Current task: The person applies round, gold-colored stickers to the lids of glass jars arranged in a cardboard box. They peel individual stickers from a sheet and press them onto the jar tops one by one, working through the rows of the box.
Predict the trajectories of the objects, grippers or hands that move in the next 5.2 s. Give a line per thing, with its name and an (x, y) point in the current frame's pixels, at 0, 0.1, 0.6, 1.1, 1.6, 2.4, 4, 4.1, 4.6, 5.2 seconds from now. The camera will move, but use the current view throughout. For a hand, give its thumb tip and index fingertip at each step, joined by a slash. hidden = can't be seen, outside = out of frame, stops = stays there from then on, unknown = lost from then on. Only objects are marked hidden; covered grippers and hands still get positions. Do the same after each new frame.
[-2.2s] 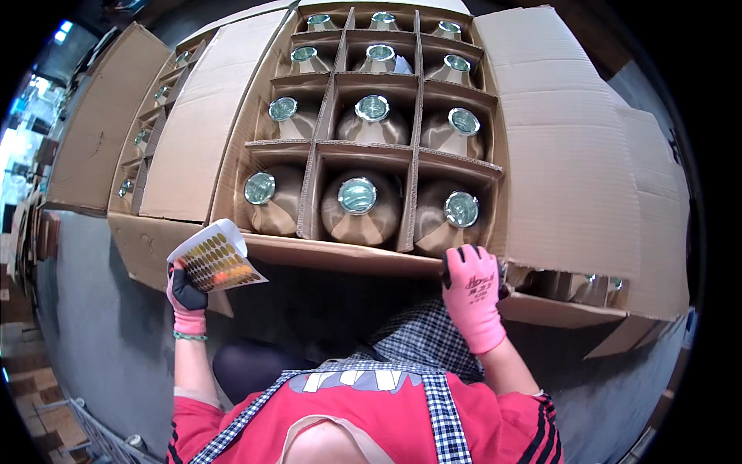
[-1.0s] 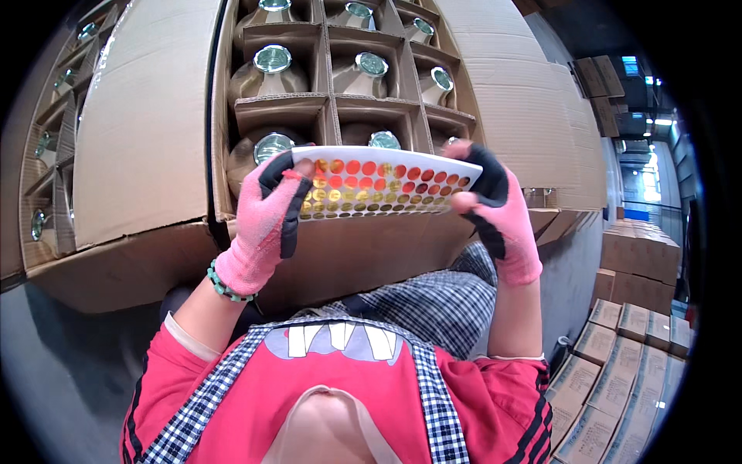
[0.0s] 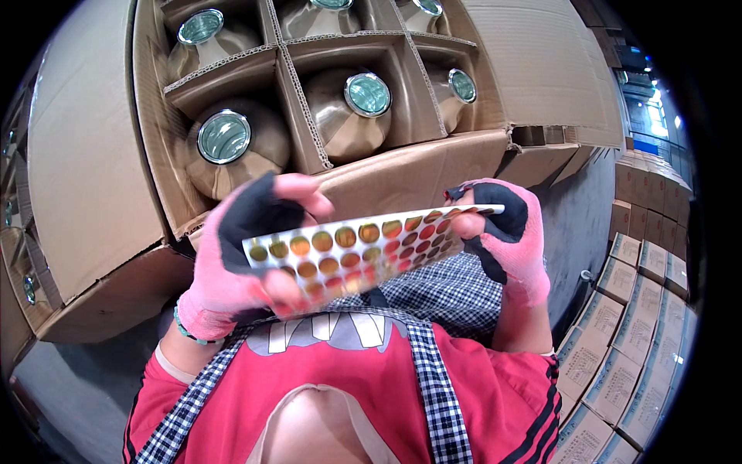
sheet of round gold stickers: (365, 258) (378, 256) (375, 266) (378, 254) (385, 257) (369, 253) (364, 251) (365, 252) (364, 252) (357, 248)
left hand: (306, 275)/(315, 210) (325, 267)/(329, 227) (308, 236)/(307, 225) (281, 223)/(295, 219) (311, 228)/(321, 215) (298, 227)/(306, 215) (298, 225)/(305, 213) (297, 225)/(305, 212) (288, 218)/(300, 205) (289, 209)/(297, 204)
right hand: (458, 234)/(463, 204) (453, 236)/(458, 204) (437, 232)/(440, 219) (464, 207)/(459, 204) (464, 204)/(457, 193) (458, 192)/(456, 178) (440, 186)/(458, 158) (433, 196)/(452, 170) (442, 197)/(456, 178) (452, 198)/(449, 183)

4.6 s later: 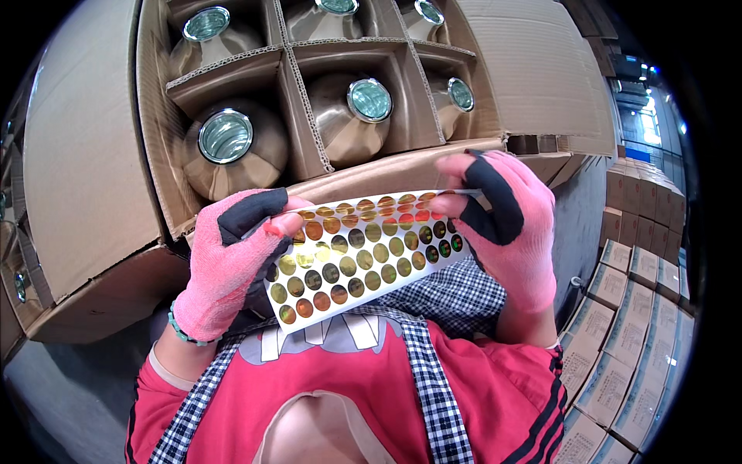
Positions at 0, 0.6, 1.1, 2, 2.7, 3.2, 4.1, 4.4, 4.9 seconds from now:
sheet of round gold stickers: (364, 255) (356, 251) (351, 258) (355, 255) (371, 284) (346, 257) (362, 262) (384, 287) (376, 234)
round gold sticker: hidden hidden hidden (440, 189) (373, 159) (326, 142) stops
round gold sticker: hidden hidden hidden hidden hidden hidden (397, 186) (294, 183) (208, 188)
left hand: (288, 220)/(299, 207) (290, 210)/(296, 206) (277, 219)/(285, 209) (281, 220)/(288, 209) (332, 253)/(336, 246) (291, 222)/(299, 208) (324, 238)/(327, 228) (362, 270)/(362, 254) (338, 207)/(339, 187)
right hand: (442, 202)/(456, 184) (451, 203)/(449, 189) (448, 190)/(451, 164) (452, 211)/(456, 200) (353, 112)/(337, 101) (432, 214)/(442, 189) (403, 170)/(413, 154) (231, 170)/(214, 157) (298, 66)/(289, 9)

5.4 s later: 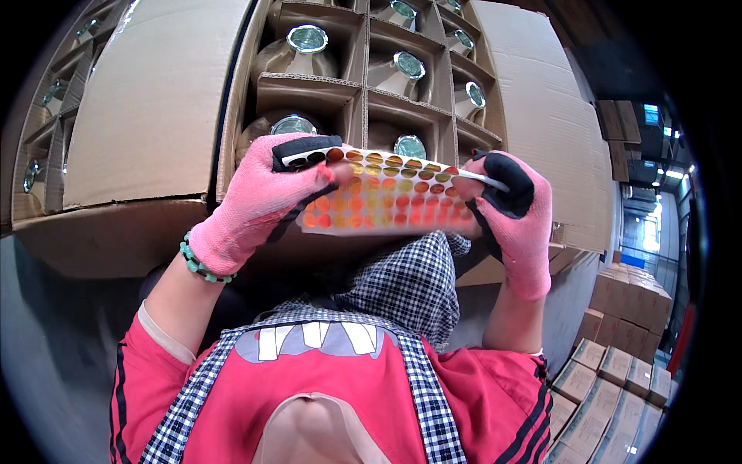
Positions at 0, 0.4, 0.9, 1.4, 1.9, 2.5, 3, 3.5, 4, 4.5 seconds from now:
sheet of round gold stickers: (388, 191) (410, 195) (407, 198) (401, 194) (407, 209) (400, 194) (395, 176) (399, 181) stops
round gold sticker: hidden hidden hidden (454, 169) (456, 141) (458, 110) stops
left hand: (340, 168)/(347, 158) (362, 168)/(373, 143) (361, 169)/(368, 146) (360, 163)/(364, 143) (371, 169)/(373, 158) (368, 160)/(369, 148) (361, 163)/(369, 143) (363, 163)/(368, 142) (365, 168)/(372, 144) (363, 160)/(364, 141)
right hand: (468, 192)/(476, 174) (460, 178)/(470, 168) (463, 181)/(470, 168) (463, 181)/(471, 171) (452, 98)/(452, 86) (455, 157)/(465, 141) (447, 167)/(457, 160) (448, 166)/(457, 156) (452, 170)/(458, 160) (445, 170)/(455, 156)

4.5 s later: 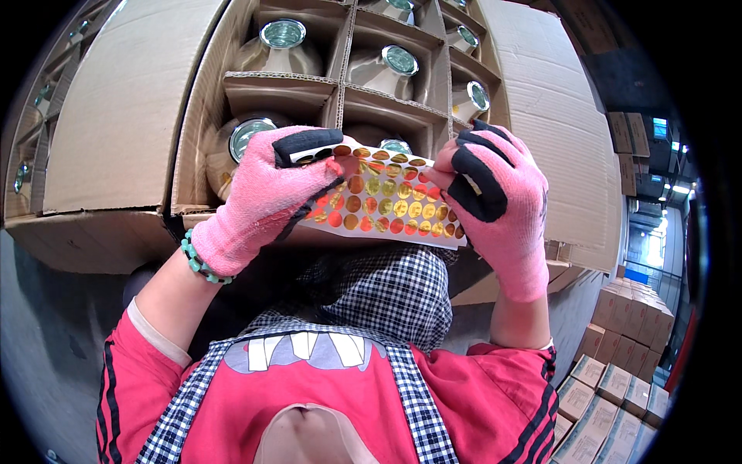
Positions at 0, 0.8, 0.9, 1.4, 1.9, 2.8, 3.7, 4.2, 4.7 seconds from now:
sheet of round gold stickers: (380, 195) (390, 230) (393, 221) (379, 192) (375, 187) (393, 201) (380, 181) (374, 180) (386, 185)
round gold sticker: (430, 166) (370, 83) (366, 77) stops
round gold sticker: hidden hidden hidden hidden (408, 149) (255, 66) stops
left hand: (340, 166)/(345, 143) (370, 192)/(370, 182) (369, 184)/(369, 174) (348, 159)/(351, 143) (351, 152)/(352, 143) (369, 166)/(368, 158) (356, 144)/(354, 136) (350, 137)/(350, 135) (347, 146)/(344, 145)
right hand: (437, 180)/(449, 164) (384, 52)/(380, 39) (397, 41)/(400, 30) (425, 165)/(440, 152) (431, 155)/(435, 136) (274, 10)/outside (406, 143)/(416, 129) (405, 143)/(411, 132) (458, 38)/(462, 35)

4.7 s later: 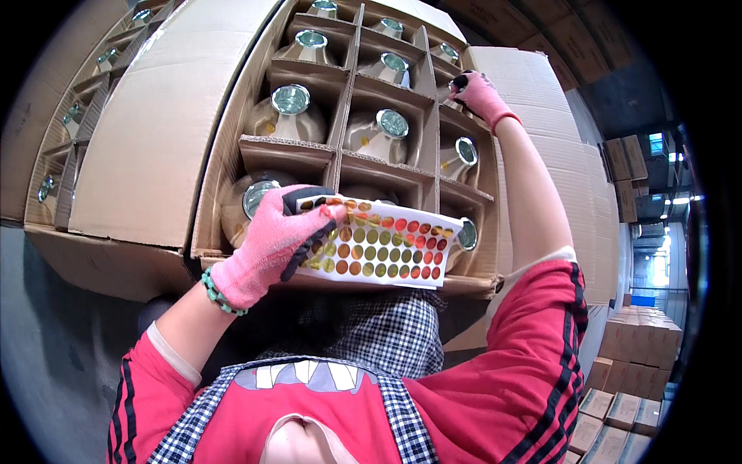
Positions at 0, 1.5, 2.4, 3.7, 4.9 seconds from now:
sheet of round gold stickers: (378, 244) (368, 242) (357, 235) (372, 235) (367, 234)
left hand: (345, 210)/(343, 207) (348, 213)/(349, 204) (344, 202)/(344, 207) (342, 197)/(344, 200) (336, 188)/(343, 189)
right hand: (453, 94)/(456, 90) (385, 211)/(395, 202) (393, 208)/(394, 193) (370, 187)/(385, 168) (366, 192)/(369, 174)

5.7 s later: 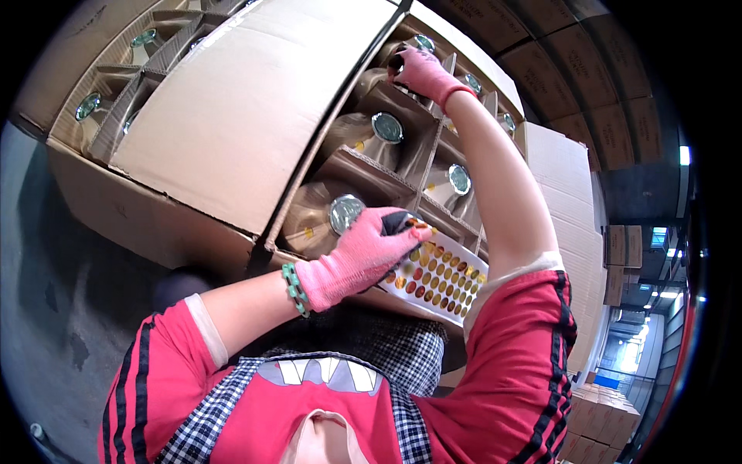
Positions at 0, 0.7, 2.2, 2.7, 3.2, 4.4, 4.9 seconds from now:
sheet of round gold stickers: (436, 274) (441, 273) (432, 293) (410, 270) (410, 275) (407, 260) (407, 256)
left hand: (426, 233)/(420, 240) (428, 234)/(424, 240) (400, 258)/(397, 240) (373, 236)/(367, 232) (366, 250)/(368, 244) (385, 229)/(380, 214) (382, 226)/(377, 210)
right hand: (392, 75)/(394, 68) (424, 68)/(436, 64) (480, 255)/(490, 243) (497, 119)/(503, 117) (496, 117)/(495, 108) (409, 227)/(409, 210) (413, 229)/(418, 216)

